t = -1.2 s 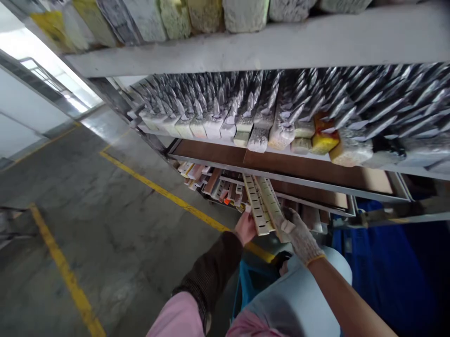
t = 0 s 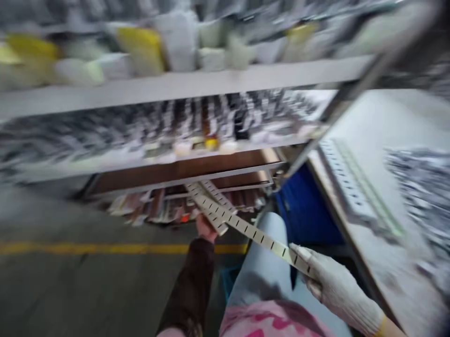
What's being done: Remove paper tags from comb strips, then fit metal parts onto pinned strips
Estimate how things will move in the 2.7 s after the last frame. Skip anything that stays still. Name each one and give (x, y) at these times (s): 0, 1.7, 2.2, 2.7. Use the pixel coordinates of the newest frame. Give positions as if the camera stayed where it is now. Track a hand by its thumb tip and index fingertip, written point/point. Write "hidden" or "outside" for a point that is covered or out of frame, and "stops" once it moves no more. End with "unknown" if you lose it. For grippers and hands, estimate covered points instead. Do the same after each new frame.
pinkish-white slotted comb strip: (219, 197) (219, 197) (221, 197) (243, 208)

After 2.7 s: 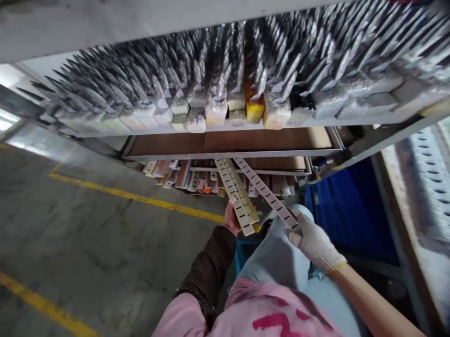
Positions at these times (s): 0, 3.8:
bunch of yellowish slotted comb strips: (236, 194) (311, 235)
left hand: (236, 195)/(247, 198) (329, 263)/(336, 257)
right hand: (293, 232)/(291, 214) (347, 282)/(330, 259)

